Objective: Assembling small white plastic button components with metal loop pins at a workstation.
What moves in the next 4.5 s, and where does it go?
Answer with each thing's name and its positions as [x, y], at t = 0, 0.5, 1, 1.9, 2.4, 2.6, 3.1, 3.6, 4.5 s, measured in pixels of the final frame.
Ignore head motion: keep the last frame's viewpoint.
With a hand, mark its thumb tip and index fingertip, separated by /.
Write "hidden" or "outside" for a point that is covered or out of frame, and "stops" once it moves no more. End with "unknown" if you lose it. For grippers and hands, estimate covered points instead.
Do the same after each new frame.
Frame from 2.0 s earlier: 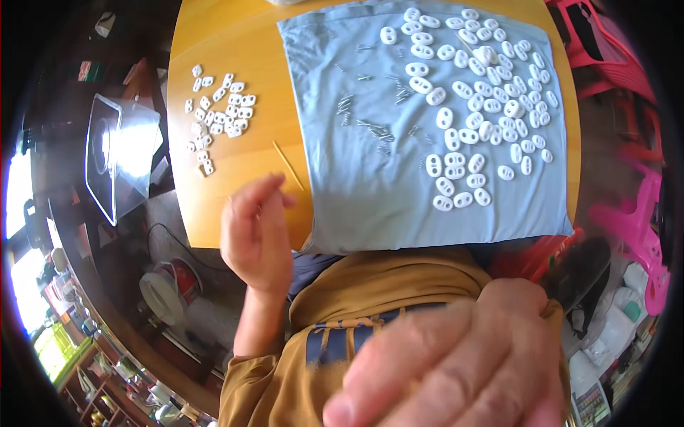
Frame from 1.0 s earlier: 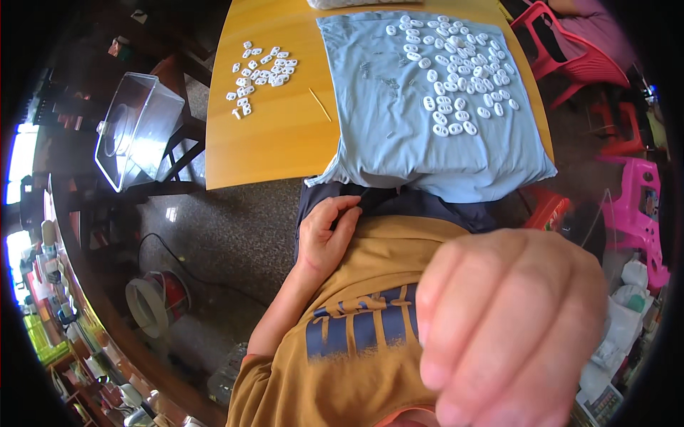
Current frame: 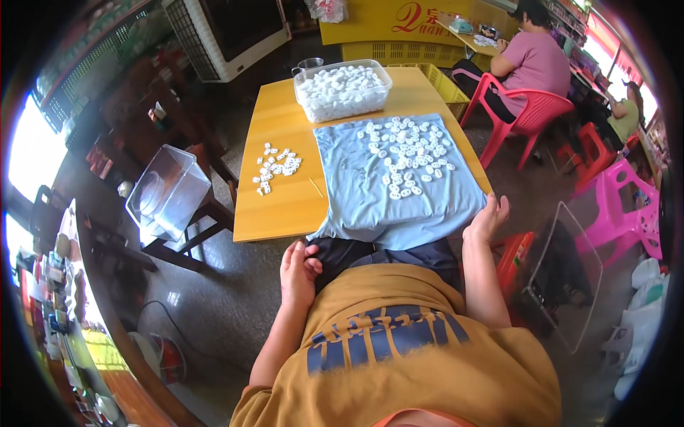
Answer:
yellow wooden table: [353, 152] [359, 151] [360, 153] [367, 171] [357, 173] stops
left hand: [298, 243]/[303, 240] [289, 219]/[296, 225] [288, 224]/[295, 227] [289, 233]/[303, 238] [341, 232]/[343, 221] [393, 212]/[396, 195] [384, 214]/[386, 197] [370, 227]/[376, 211] [361, 231]/[365, 219]
right hand: [494, 192]/[503, 195] [466, 189]/[453, 190] [462, 191]/[450, 190] [498, 187]/[494, 190] [434, 162]/[432, 157] [407, 162]/[405, 157] [388, 168]/[389, 166] [392, 169]/[397, 166] [394, 169]/[398, 169]

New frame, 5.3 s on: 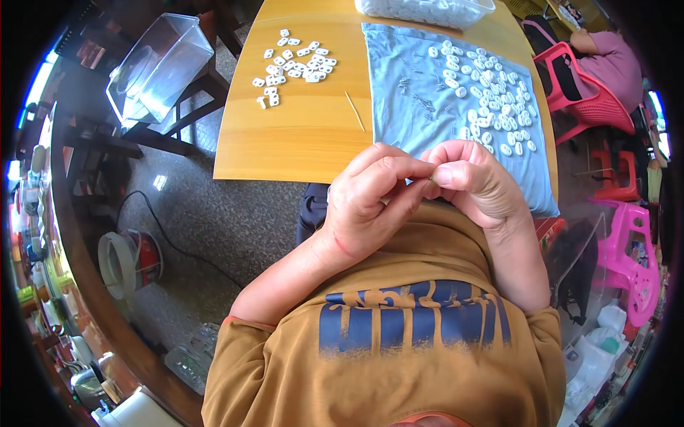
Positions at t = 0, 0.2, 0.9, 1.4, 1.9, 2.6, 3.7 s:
small white plastic insert: [274, 100] [274, 100] hidden hidden hidden [415, 201] [410, 204]
small metal spring: [432, 178] [426, 179] [425, 181] [413, 184] [426, 176] [431, 207] [421, 204]
left hand: [423, 185]/[427, 170] [417, 185]/[419, 176] [283, 107]/[280, 101] [267, 93]/[258, 95] [289, 113]/[286, 106] [407, 203]/[416, 183] [408, 214]/[409, 201]
right hand: [439, 171]/[428, 172] [435, 170]/[423, 173] [438, 174]/[428, 176] [424, 178]/[416, 183] [440, 173]/[431, 177] [445, 208]/[437, 215] [431, 210]/[439, 207]

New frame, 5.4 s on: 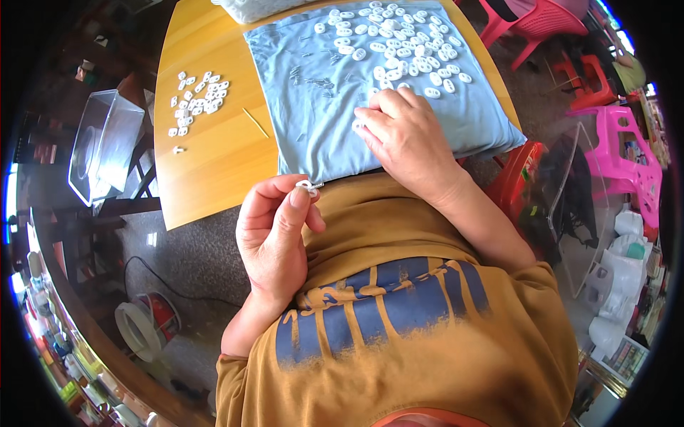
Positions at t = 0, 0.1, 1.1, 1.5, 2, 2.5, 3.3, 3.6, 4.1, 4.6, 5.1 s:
white oval two-hole shell: [358, 125] [355, 127] [334, 176] [332, 181] [330, 184] [327, 188] [324, 186] [328, 189] [327, 199] [333, 204] [335, 199]
small white plastic insert: [307, 187] [307, 190] [319, 192] [319, 191] [329, 195] [332, 199] [334, 197] [338, 199] [341, 207] [347, 209] [345, 204]
small metal spring: [318, 185] [318, 186] [333, 187] [331, 187] hidden hidden hidden hidden hidden hidden hidden
left hand: [297, 194]/[301, 181] [296, 195]/[300, 183] [308, 201]/[311, 189] [310, 200]/[312, 186] [317, 203]/[319, 182] [317, 214]/[314, 177] [315, 211]/[313, 167] [321, 215]/[318, 168] [326, 228]/[323, 186] [331, 229]/[331, 189] [337, 222]/[332, 187]
right hand: [367, 130]/[365, 118] [369, 130]/[367, 120] [357, 162]/[339, 173] [354, 175]/[336, 177] [352, 187]/[328, 167] [345, 184]/[328, 176] [340, 215]/[314, 161] [345, 220]/[316, 164] [346, 214]/[314, 181] [351, 221]/[322, 179] [348, 213]/[323, 179]

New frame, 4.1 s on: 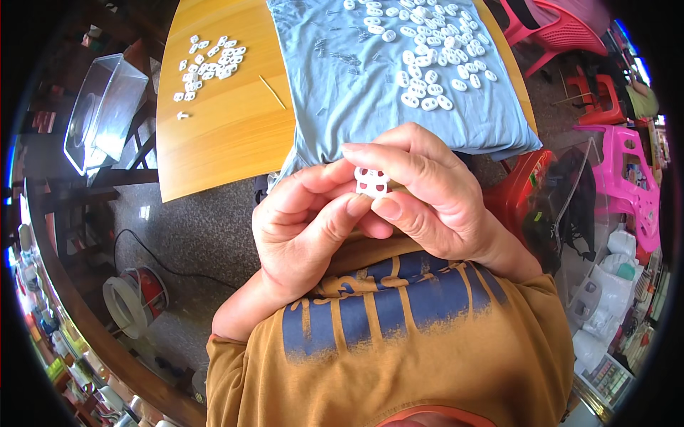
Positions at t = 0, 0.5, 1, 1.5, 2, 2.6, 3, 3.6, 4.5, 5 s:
white oval two-hole shell: [372, 174] [378, 181] [379, 175] [381, 177] [377, 188] [382, 176] [391, 186] [383, 186] hidden hidden
small white plastic insert: [371, 188] [378, 190] [379, 184] [381, 187] [381, 187] [380, 187] [391, 196] hidden hidden hidden
left hand: [352, 210]/[354, 162] [357, 211]/[363, 166] [366, 204]/[365, 164] [366, 207]/[362, 151] [370, 207]/[372, 173] [370, 204]/[365, 155] [371, 208]/[375, 166] [366, 207]/[374, 175] [348, 3]/outside [364, 57]/[368, 50]
right hand: [379, 196]/[353, 153] [387, 203]/[358, 154] [383, 195]/[360, 154] [383, 193]/[361, 142] [383, 193]/[363, 162] [383, 197]/[374, 142] [390, 200]/[390, 155] [383, 205]/[385, 159] [345, 223]/[344, 215] [338, 228]/[337, 219]

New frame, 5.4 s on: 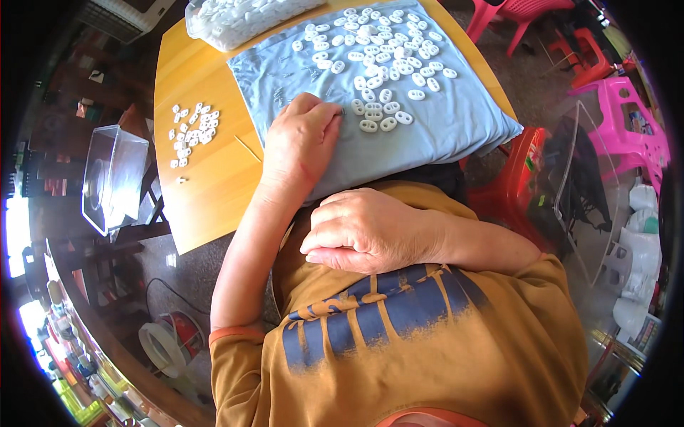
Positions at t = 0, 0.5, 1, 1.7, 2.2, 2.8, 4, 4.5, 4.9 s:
small metal spring: hidden hidden hidden hidden hidden [330, 193] [329, 185] [337, 182] [344, 179]
left hand: [335, 119]/[335, 109] [336, 128]/[342, 111] [341, 115]/[343, 111] [341, 108]/[333, 104] [308, 121]/[313, 129] [309, 192]/[317, 191] [284, 140]/[283, 134] [337, 198]/[335, 178] [334, 193]/[328, 183]

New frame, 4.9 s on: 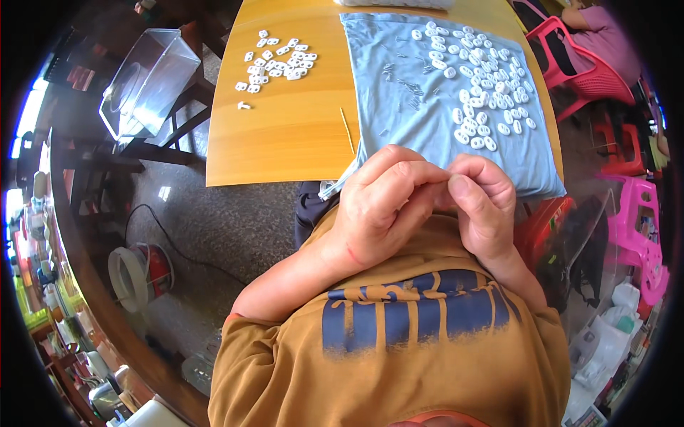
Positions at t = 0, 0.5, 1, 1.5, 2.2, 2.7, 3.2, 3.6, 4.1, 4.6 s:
small white plastic insert: [254, 89] [254, 89] [254, 89] hidden hidden hidden [410, 182] [425, 202] [422, 204] [428, 205]
small metal spring: [448, 176] [441, 179] [434, 181] [435, 178] [433, 177] [432, 177] [428, 190] [430, 200] [429, 206] [435, 208]
left hand: [430, 185]/[439, 174] [366, 148]/[371, 142] [249, 90]/[245, 87] [252, 91]/[247, 91] [257, 100]/[254, 92] [261, 101]/[253, 99] [402, 188]/[402, 167] [415, 208]/[418, 190] [412, 216]/[414, 199] [417, 214]/[420, 201]
right hand: [454, 179]/[447, 180] [452, 183]/[447, 180] [446, 182]/[440, 183] [449, 178]/[439, 177] [446, 178]/[436, 177] [445, 180]/[435, 179] [442, 192]/[436, 189] [441, 206]/[436, 203] [436, 209]/[447, 208] [441, 210]/[446, 208]

